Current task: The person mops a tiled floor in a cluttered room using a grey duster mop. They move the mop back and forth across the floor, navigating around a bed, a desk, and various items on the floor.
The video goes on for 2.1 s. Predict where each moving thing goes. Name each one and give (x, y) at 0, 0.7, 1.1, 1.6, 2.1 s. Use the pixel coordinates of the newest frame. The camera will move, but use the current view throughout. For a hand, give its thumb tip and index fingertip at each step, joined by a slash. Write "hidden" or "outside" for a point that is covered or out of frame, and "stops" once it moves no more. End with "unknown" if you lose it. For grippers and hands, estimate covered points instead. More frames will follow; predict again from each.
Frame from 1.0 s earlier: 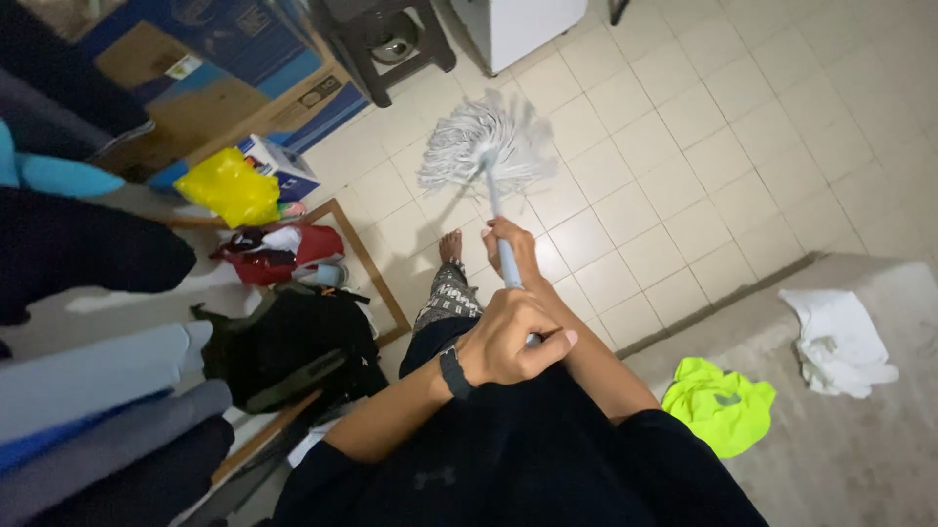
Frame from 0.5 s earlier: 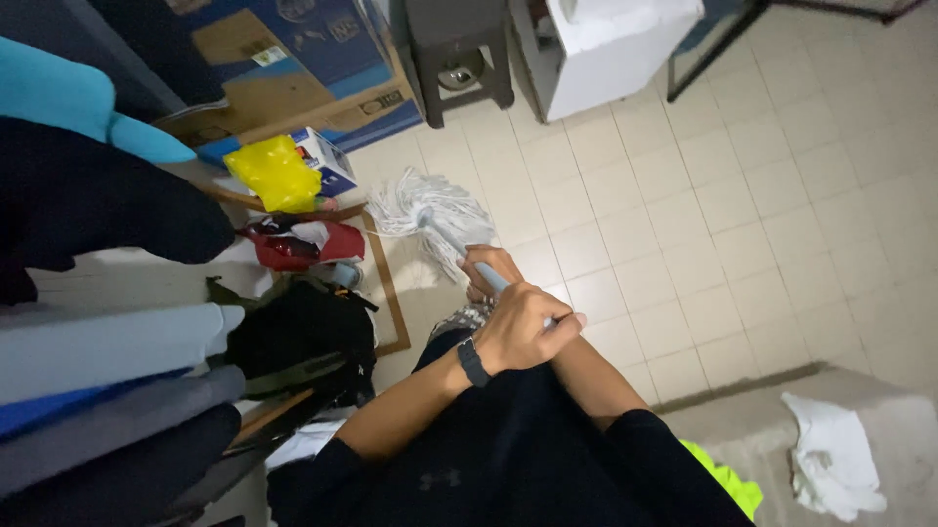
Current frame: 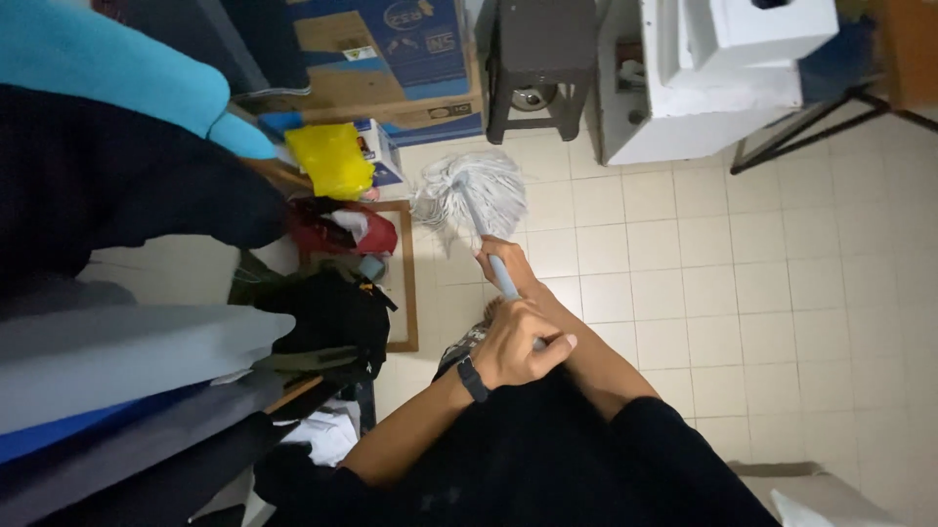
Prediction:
grey string mop: (472, 208) (506, 201) (516, 186) (544, 265) (673, 381)
left hand: (572, 332)/(530, 356) (708, 265)/(662, 303) (702, 213)/(687, 258) (783, 299)/(775, 333) outside
right hand: (474, 250)/(485, 262) (528, 253)/(530, 259) (528, 229)/(549, 240) (577, 291)/(588, 294) (667, 369)/(686, 367)

